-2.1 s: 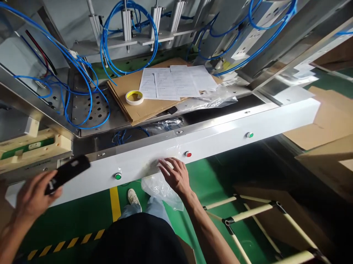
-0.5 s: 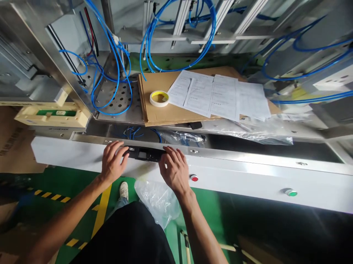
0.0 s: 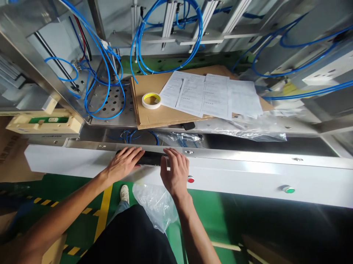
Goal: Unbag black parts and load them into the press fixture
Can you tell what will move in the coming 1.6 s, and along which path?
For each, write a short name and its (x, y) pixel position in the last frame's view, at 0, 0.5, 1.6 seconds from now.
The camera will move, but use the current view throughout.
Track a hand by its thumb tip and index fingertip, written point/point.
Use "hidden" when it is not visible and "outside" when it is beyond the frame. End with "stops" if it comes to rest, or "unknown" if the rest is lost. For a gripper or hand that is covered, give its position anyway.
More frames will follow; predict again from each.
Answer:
long black plastic part: (146, 158) (148, 159) (161, 205)
left hand: (139, 163)/(144, 151) (140, 161)/(145, 152) (152, 199)/(149, 223)
right hand: (161, 158)/(159, 149) (152, 161)/(147, 152) unknown

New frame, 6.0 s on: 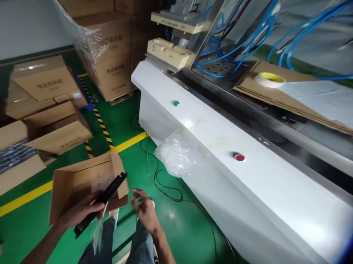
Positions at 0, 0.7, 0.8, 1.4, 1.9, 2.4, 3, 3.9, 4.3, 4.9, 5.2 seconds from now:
long black plastic part: hidden (182, 188) (204, 154) (221, 62) (216, 89) (213, 83) (174, 77) (182, 54) (182, 52) stops
clear plastic bag: hidden (129, 201) (141, 186) (229, 136) (252, 155) (252, 155) (252, 155) (252, 155) (252, 155) hidden hidden
right hand: (131, 197)/(131, 191) (217, 190)/(202, 182) (242, 167)/(222, 170) (270, 105)/(254, 122) (245, 115)/(263, 115) (213, 124)/(245, 113) (189, 76)/(191, 70) (186, 54)/(190, 58) (185, 57)/(194, 53) (190, 93)/(194, 86) (300, 205)/(322, 221)

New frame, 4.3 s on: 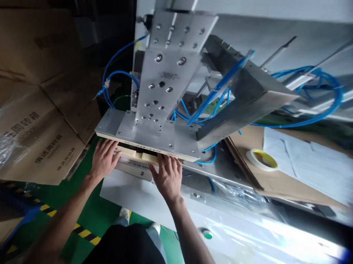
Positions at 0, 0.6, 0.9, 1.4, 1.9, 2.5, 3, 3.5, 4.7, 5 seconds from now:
long black plastic part: (141, 150) (144, 160) (144, 160) (144, 160) hidden hidden hidden hidden hidden hidden
left hand: (121, 151)/(120, 140) (169, 246)/(178, 240) (186, 255)/(201, 252) (193, 263)/(199, 251) (212, 260)/(207, 239) (224, 239)/(214, 211) outside/(167, 245) unknown
right hand: (151, 161)/(158, 151) outside outside outside outside (271, 263)/(279, 227) outside outside outside/(253, 230) outside/(253, 230)

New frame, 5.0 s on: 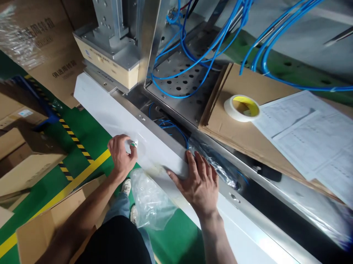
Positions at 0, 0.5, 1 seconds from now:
left hand: (131, 144)/(132, 139) (142, 147)/(141, 145) (127, 162)/(125, 157)
right hand: (168, 169)/(188, 151) (176, 172)/(195, 151) (178, 185)/(204, 166)

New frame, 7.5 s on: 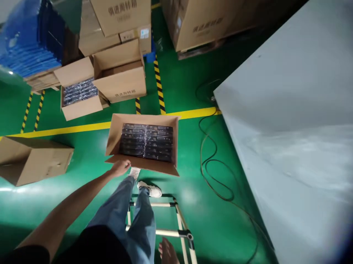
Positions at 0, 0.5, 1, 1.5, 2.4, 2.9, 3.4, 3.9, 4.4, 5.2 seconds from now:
long black plastic part: hidden (148, 154) (150, 148) (162, 195) (143, 191) (150, 195) (147, 201) (143, 212) (146, 203) (143, 205)
clear plastic bag: hidden (148, 154) (150, 148) (168, 196) (145, 189) (152, 193) (148, 202) (146, 215) (149, 210) (146, 213)
left hand: (131, 166)/(129, 163) (133, 153)/(133, 150) (129, 151)/(130, 151) (146, 201)/(150, 198) (135, 208)/(143, 204) (138, 215)/(143, 210) (143, 215)/(146, 209) (138, 216)/(144, 215) (147, 218)/(145, 202) (141, 217)/(140, 202)

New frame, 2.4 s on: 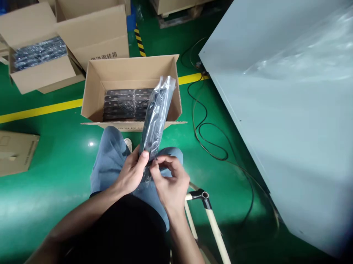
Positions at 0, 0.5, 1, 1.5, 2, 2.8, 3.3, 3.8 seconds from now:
long black plastic part: (154, 128) (168, 128) (160, 145) (156, 164) (156, 154) (152, 161) (149, 157) (142, 156)
clear plastic bag: (157, 123) (171, 122) (163, 144) (162, 165) (164, 159) (160, 167) (157, 169) (173, 157)
left hand: (147, 148)/(154, 152) (155, 158)/(157, 160) (160, 162)/(159, 161) (153, 166)/(157, 171) (163, 171)/(154, 156) (152, 175)/(146, 159) (149, 173)/(146, 157) (149, 171)/(147, 163)
right hand: (153, 161)/(155, 158) (157, 160)/(159, 158) (173, 153)/(176, 149) (191, 150)/(177, 152) (184, 156)/(175, 156) (174, 153)/(174, 153) (187, 154)/(185, 158) (205, 151)/(204, 157)

